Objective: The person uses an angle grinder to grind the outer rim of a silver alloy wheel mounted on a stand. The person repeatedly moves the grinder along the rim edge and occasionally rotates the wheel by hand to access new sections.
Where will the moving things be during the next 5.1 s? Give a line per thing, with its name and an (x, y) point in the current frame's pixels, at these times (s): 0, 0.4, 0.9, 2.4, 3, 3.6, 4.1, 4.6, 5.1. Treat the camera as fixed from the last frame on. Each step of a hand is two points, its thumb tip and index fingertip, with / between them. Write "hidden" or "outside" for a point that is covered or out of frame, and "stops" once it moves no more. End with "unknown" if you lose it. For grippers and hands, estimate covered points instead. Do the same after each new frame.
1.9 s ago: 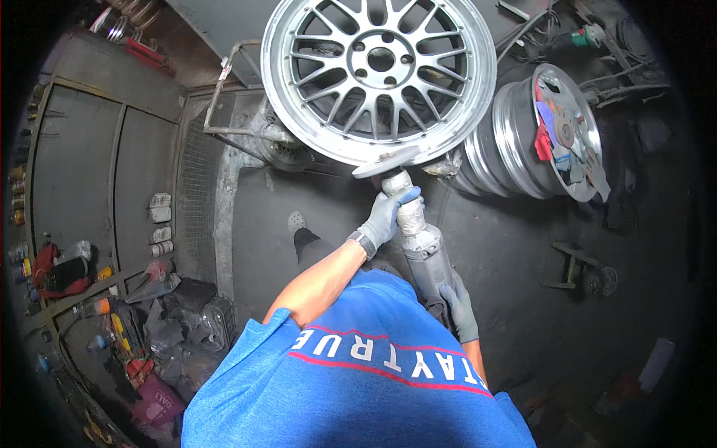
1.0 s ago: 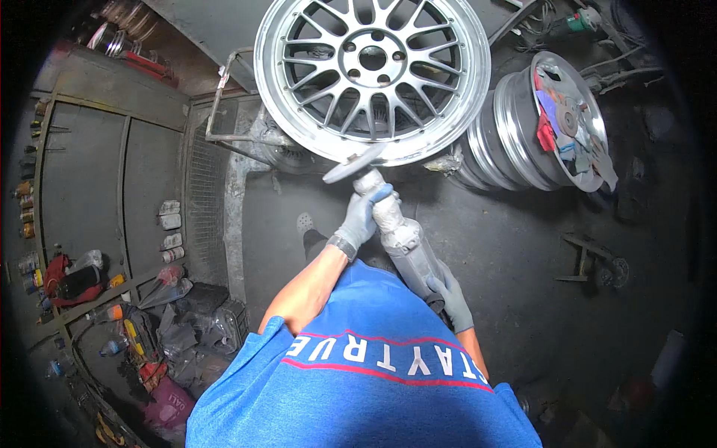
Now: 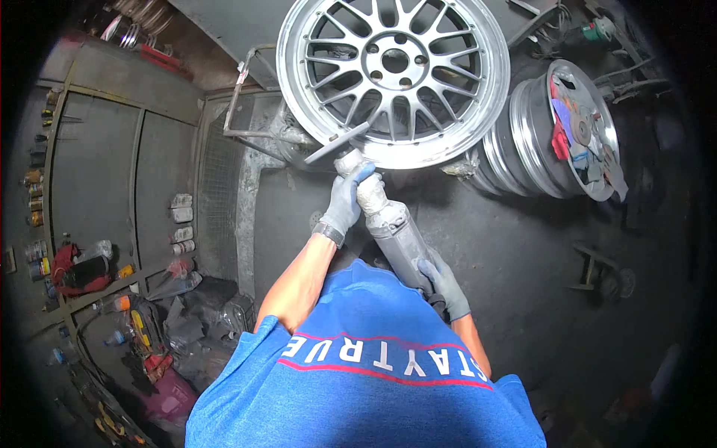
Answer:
grey angle grinder: (384, 216) (438, 236) (425, 230) (423, 239) (389, 228) (332, 203) (327, 209) (329, 219) (326, 209)
left hand: (369, 166)/(370, 167) (433, 182)/(429, 184) (417, 180)/(414, 180) (418, 191)/(417, 189) (381, 183)/(381, 180) (313, 154)/(316, 153) (287, 180)/(289, 176) (281, 197)/(286, 194) (292, 182)/(293, 174)
right hand: (421, 262)/(418, 248) (463, 288)/(457, 277) (458, 281)/(452, 269) (448, 286)/(447, 272) (415, 279)/(416, 265) (373, 250)/(380, 235) (489, 108)/(497, 109) (485, 56)/(494, 61) (453, 152)/(454, 159)

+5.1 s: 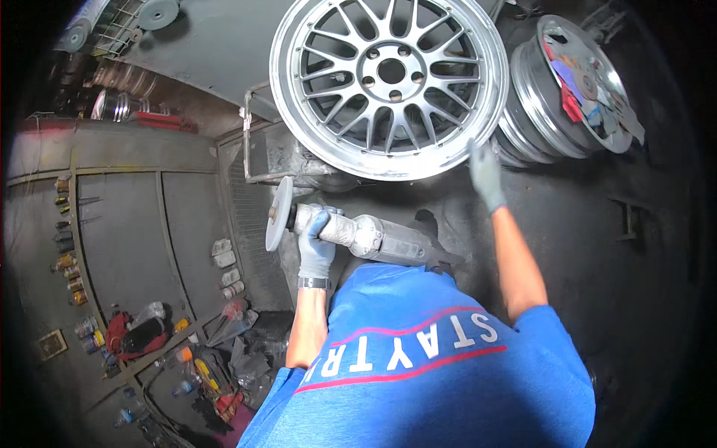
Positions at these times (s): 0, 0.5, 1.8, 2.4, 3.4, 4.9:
grey angle grinder: (361, 235) (385, 237) (423, 231) (468, 239) (426, 235) (451, 236)
left hand: (321, 219)/(320, 210) (358, 200)/(357, 198) (404, 183)/(403, 181) (450, 195)/(448, 192) (404, 194)/(403, 193) (433, 187)/(430, 187)
right hand: (467, 145)/(470, 150) (428, 259)/(425, 254) (463, 272)/(460, 261) (500, 277)/(499, 264) (467, 268)/(469, 253) (489, 274)/(480, 268)

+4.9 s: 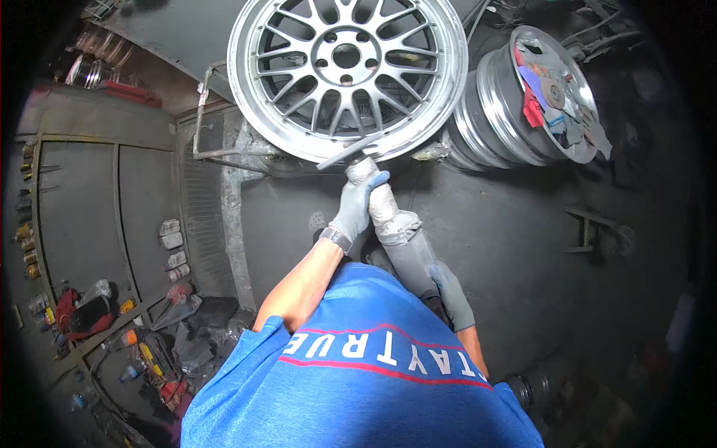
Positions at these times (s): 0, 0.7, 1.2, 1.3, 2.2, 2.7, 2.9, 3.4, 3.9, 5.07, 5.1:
grey angle grinder: (395, 225) (394, 231) (339, 229) (338, 228) (399, 233) (324, 233) (310, 226) (348, 236) (359, 239) (379, 237) (374, 235)
left hand: (381, 174)/(378, 175) (395, 177)/(392, 176) (352, 176)/(351, 174) (351, 175)/(350, 173) (401, 178)/(399, 178) (342, 181)/(343, 177) (328, 174)/(331, 169) (361, 186)/(360, 183) (366, 187)/(363, 183) (378, 184)/(373, 182) (373, 183)/(368, 181)
right hand: (433, 268)/(425, 262) (419, 286)/(412, 283) (357, 286)/(346, 279) (356, 286)/(344, 279) (419, 286)/(420, 278) (330, 291)/(324, 284) (316, 286)/(310, 280) (359, 296)/(356, 288) (376, 295)/(371, 287) (407, 288)/(407, 280) (401, 287)/(402, 279)

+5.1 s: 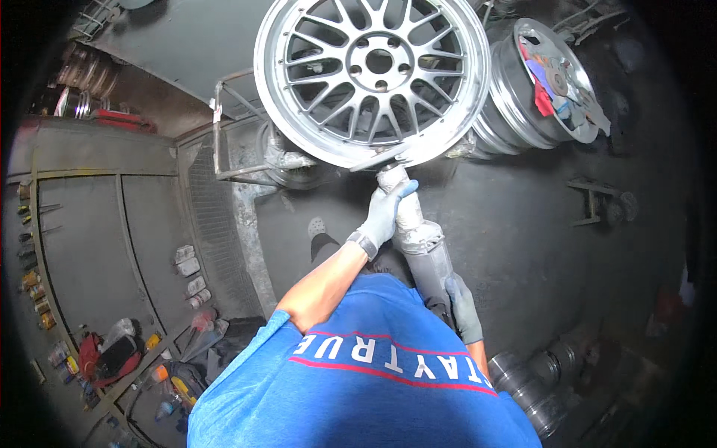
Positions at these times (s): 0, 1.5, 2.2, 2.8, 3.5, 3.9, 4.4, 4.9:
grey angle grinder: (418, 234) (389, 218) (466, 215) (440, 227) (456, 223) (451, 222) (398, 226) (467, 218)
left hand: (411, 184)/(405, 183) (372, 175)/(372, 173) (452, 166)/(445, 167) (431, 175)/(427, 174) (444, 172)/(441, 171) (438, 172)/(434, 171) (388, 174)/(385, 173) (450, 169)/(446, 171)
right hand: (449, 280)/(446, 272) (430, 260)/(429, 251) (499, 255)/(493, 249) (472, 271)/(462, 267) (489, 264)/(480, 261) (485, 263)/(477, 258) (438, 273)/(428, 268) (501, 258)/(495, 253)

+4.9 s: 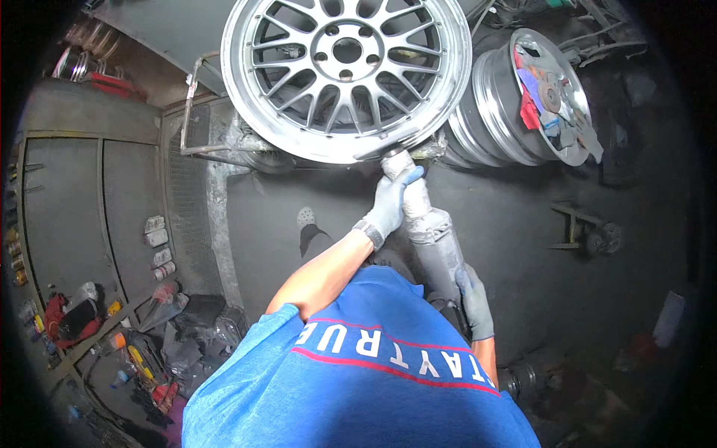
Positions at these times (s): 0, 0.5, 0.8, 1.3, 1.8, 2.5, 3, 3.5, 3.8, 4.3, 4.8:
grey angle grinder: (427, 224) (388, 221) (370, 215) (449, 216) (385, 209) (449, 215) (373, 209) (322, 236) (312, 249) (321, 242) (319, 234)
left hand: (415, 170)/(411, 172) (373, 170)/(372, 169) (352, 166)/(352, 166) (432, 168)/(428, 165) (361, 172)/(361, 167) (434, 175)/(430, 168) (347, 170)/(347, 166) (291, 217)/(288, 206) (265, 239)/(265, 229) (279, 232)/(278, 223) (295, 220)/(290, 208)
right hand: (458, 271)/(453, 265) (426, 265)/(424, 253) (413, 259)/(412, 247) (480, 256)/(475, 246) (431, 242)/(430, 227) (480, 254)/(476, 239) (417, 243)/(415, 229) (414, 192)/(414, 188) (461, 36)/(479, 41) (454, 47)/(461, 53) (422, 139)/(422, 145)

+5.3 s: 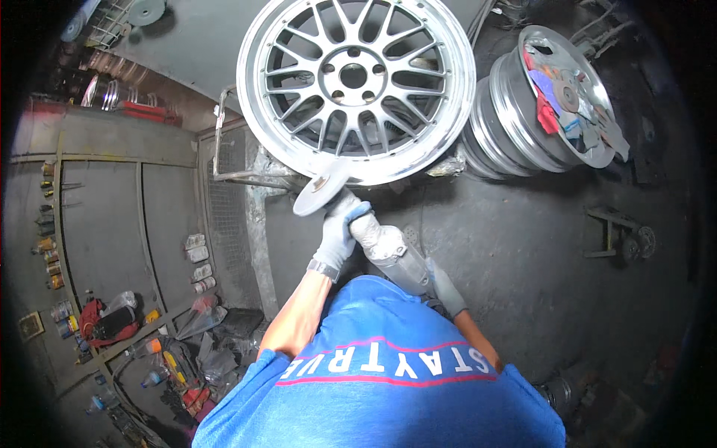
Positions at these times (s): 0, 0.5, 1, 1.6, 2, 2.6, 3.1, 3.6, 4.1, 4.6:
grey angle grinder: (381, 242) (446, 236) (417, 246) (369, 248) (417, 252) (377, 246) (391, 248) (422, 250) (361, 232) (425, 248)
left hand: (363, 211)/(363, 206) (436, 181)/(433, 183) (413, 190)/(411, 191) (373, 193)/(377, 189) (412, 195)/(410, 196) (373, 191)/(370, 189) (380, 193)/(379, 193) (406, 196)/(405, 197) (340, 182)/(343, 181) (409, 201)/(409, 201)
right hand: (428, 261)/(414, 265) (480, 287)/(473, 278) (444, 303)/(443, 294) (387, 309)/(385, 300) (440, 308)/(438, 299) (404, 304)/(404, 295) (424, 301)/(425, 289) (456, 299)/(457, 286) (405, 280)/(406, 267) (458, 293)/(460, 278)

